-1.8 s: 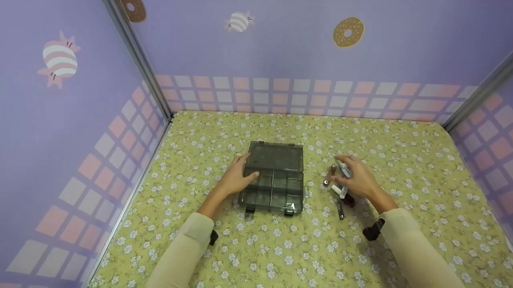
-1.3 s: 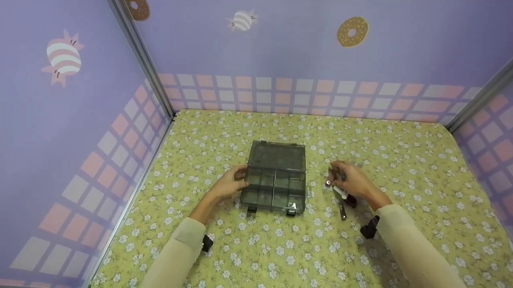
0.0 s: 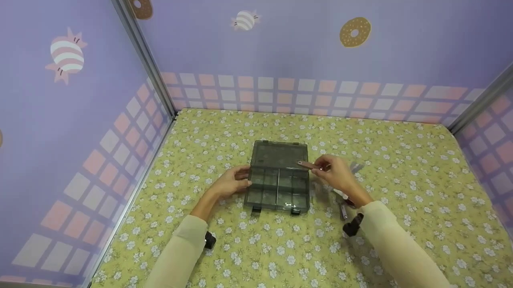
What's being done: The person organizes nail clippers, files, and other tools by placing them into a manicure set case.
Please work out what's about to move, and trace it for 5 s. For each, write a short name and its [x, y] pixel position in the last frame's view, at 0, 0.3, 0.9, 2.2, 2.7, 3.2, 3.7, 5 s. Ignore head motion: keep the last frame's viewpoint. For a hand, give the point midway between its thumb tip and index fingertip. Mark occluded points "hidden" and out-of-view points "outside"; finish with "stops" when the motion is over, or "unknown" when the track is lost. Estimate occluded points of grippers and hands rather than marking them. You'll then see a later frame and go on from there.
rose-gold nail clipper: [309, 166] [287, 168] [265, 174] [266, 184] stops
silver nail clipper: [343, 211] [343, 211] [343, 211] [343, 211] [343, 211] [340, 210] [338, 213] [270, 175]
right hand: [309, 165] [288, 168] [266, 174] [334, 182] [340, 200] [336, 211] [333, 210] [268, 172]

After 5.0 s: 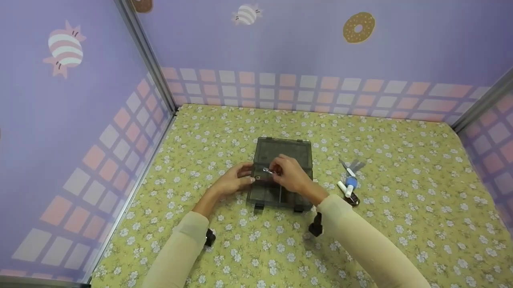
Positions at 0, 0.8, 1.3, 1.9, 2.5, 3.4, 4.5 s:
blue nail polish bottle: [351, 185] [351, 185] [351, 185] [354, 183] [335, 172] [292, 176] [293, 182]
right hand: [268, 169] [304, 169] [340, 170] [349, 178] [328, 169] [283, 172] [342, 191]

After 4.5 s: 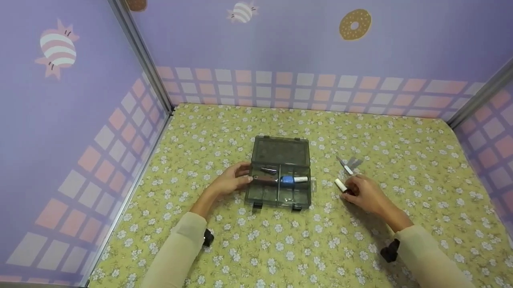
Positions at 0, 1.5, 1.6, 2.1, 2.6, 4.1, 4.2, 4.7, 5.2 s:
dark red nail polish bottle: [345, 190] [293, 172] stops
white-handled pointed nail file: [345, 166] [345, 166] [345, 166] [344, 164] [343, 163] [273, 182] [270, 185] [265, 194] [265, 194]
right hand: [340, 189] [290, 168] [293, 168] [328, 161] [341, 164] [274, 181] [270, 183] [270, 182] [317, 164]

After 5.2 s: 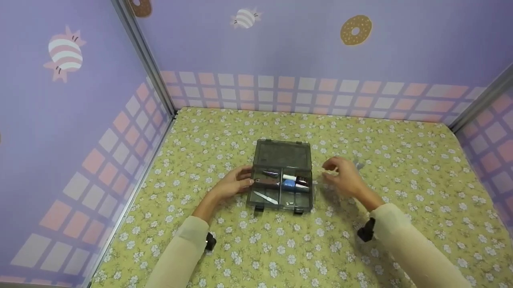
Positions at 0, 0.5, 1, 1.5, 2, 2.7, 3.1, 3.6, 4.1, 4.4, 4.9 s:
small translucent nail file: hidden hidden hidden [357, 170] [331, 178] [291, 189] [293, 199] stops
right hand: [319, 167] [346, 166] [350, 172] [354, 177] [331, 175] [292, 185] [294, 181] [329, 167] [350, 166] [352, 169] [350, 177]

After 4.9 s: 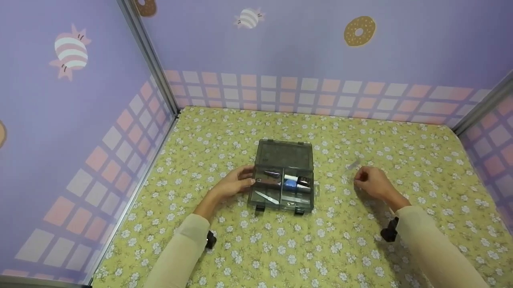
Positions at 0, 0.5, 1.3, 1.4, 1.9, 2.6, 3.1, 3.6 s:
small translucent nail file: [356, 176] [321, 182] [294, 198] stops
small translucent nail file: [354, 166] [354, 166] [354, 166] [354, 166] [353, 166] [353, 168] [345, 176] [298, 183]
right hand: [351, 178] [321, 176] [299, 185] [303, 181] [331, 167] [347, 167] [342, 174] [302, 179]

